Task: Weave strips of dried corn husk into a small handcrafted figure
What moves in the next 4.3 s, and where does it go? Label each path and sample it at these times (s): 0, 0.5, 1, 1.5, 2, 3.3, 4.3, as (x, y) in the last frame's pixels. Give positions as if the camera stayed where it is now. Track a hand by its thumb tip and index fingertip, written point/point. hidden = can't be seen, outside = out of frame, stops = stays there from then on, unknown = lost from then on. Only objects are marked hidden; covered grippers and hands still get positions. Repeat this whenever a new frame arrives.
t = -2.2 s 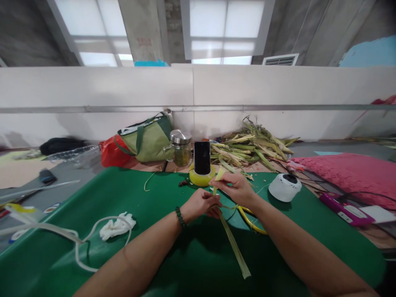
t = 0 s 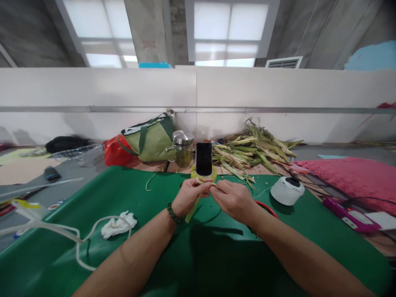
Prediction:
pale green corn husk strips: (204, 186) (204, 186) (201, 191) (201, 192) (209, 184) (213, 185) (213, 188)
right hand: (212, 191)/(214, 195) (208, 197)/(214, 198) (202, 199)/(201, 198) (206, 192)/(207, 194) (211, 185)/(209, 193) (223, 172)/(222, 179) (230, 193)/(232, 194)

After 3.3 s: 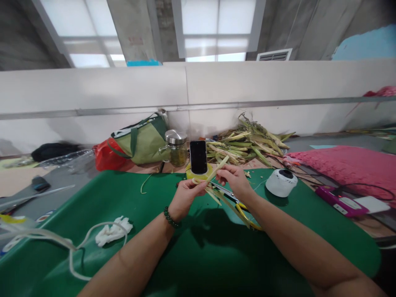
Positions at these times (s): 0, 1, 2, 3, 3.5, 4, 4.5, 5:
pale green corn husk strips: (208, 183) (208, 186) (198, 182) (208, 186) (210, 186) (207, 185) (208, 187) (208, 189)
left hand: (210, 183)/(209, 183) (209, 185)/(208, 187) (203, 176)/(200, 180) (212, 183)/(210, 186) (216, 187)/(216, 188) (210, 185)/(211, 183) (211, 187)/(211, 184) (214, 190)/(213, 190)
right hand: (217, 170)/(217, 176) (225, 191)/(228, 191) (202, 189)/(205, 189) (204, 186)/(214, 185) (206, 187)/(214, 187) (210, 191)/(219, 197) (220, 193)/(220, 192) (212, 196)/(204, 194)

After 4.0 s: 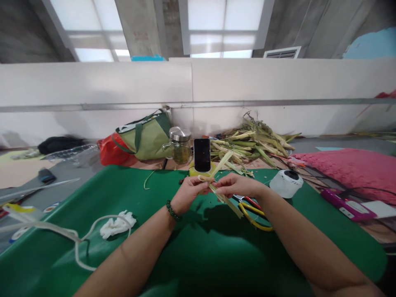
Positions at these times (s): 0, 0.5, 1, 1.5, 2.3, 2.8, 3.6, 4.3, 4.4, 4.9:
pale green corn husk strips: (211, 183) (212, 185) (212, 187) (211, 188) (215, 194) (216, 192) stops
left hand: (215, 183)/(215, 181) (215, 185)/(215, 182) (218, 188)/(217, 188) (220, 193)/(218, 193) (221, 198)/(220, 198) (224, 201)/(223, 200) (219, 193)/(218, 194) (218, 192)/(217, 192) (218, 192)/(216, 192) (223, 197)/(220, 197)
right hand: (215, 189)/(222, 195) (224, 191)/(224, 191) (216, 194)/(208, 191) (215, 197)/(214, 200) (222, 200)/(220, 201) (219, 187)/(223, 192) (220, 193)/(216, 193) (218, 189)/(216, 193) (219, 189)/(215, 192) (217, 186)/(216, 189)

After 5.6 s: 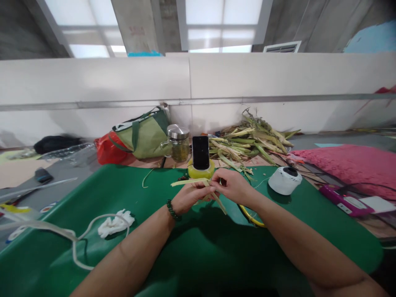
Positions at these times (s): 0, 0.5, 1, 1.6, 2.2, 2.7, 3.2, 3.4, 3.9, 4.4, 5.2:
left hand: (218, 188)/(218, 193) (223, 197)/(219, 200) (211, 182)/(209, 187) (215, 190)/(212, 196) (208, 191)/(204, 197) (208, 188)/(206, 191) (206, 188)/(208, 187) (208, 187)/(209, 188) (202, 189)/(206, 170) (202, 189)/(204, 170) (205, 192)/(209, 169)
right hand: (211, 182)/(215, 186) (213, 184)/(219, 189) (213, 192)/(204, 193) (208, 189)/(211, 196) (209, 188)/(212, 195) (210, 186)/(202, 173) (207, 187)/(207, 187) (207, 187)/(206, 186) (212, 187)/(204, 186) (210, 190)/(204, 179) (208, 191)/(210, 196)

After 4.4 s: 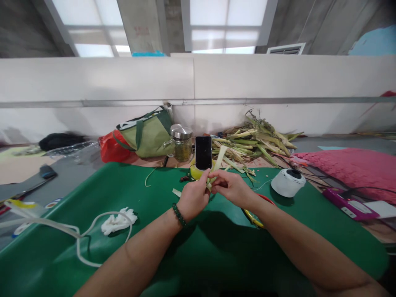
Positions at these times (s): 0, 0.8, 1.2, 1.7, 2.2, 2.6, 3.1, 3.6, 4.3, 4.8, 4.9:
left hand: (205, 189)/(207, 170) (208, 192)/(212, 169) (209, 191)/(210, 169) (207, 192)/(211, 173) (211, 195)/(209, 188) (212, 193)/(214, 185) (217, 192)/(214, 188) (216, 197)/(218, 182) (219, 190)/(215, 173) (213, 193)/(213, 181) (213, 195)/(215, 181)
right hand: (213, 190)/(207, 179) (211, 191)/(213, 196) (208, 191)/(212, 196) (212, 196)/(205, 194) (211, 197)/(206, 190) (210, 198)/(208, 190) (213, 195)/(208, 186) (215, 190)/(212, 192) (211, 188)/(212, 191) (211, 195)/(215, 200) (209, 194)/(216, 198)

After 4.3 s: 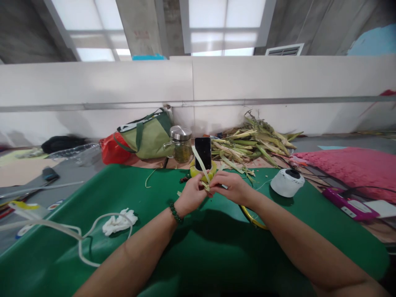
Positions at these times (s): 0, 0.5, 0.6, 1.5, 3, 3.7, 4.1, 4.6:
pale green corn husk strips: (207, 185) (208, 186) (208, 186) (209, 187) (217, 189) stops
left hand: (218, 191)/(214, 174) (212, 194)/(212, 181) (213, 195)/(214, 182) (212, 191)/(216, 190) (227, 197)/(223, 205) (230, 204)/(228, 207) (227, 194)/(227, 202) (224, 196)/(225, 195)
right hand: (210, 189)/(211, 192) (210, 196)/(214, 201) (208, 195)/(215, 199) (210, 190)/(212, 191) (218, 187)/(218, 192) (218, 184)/(218, 189) (218, 182)/(219, 186) (220, 182)/(221, 187)

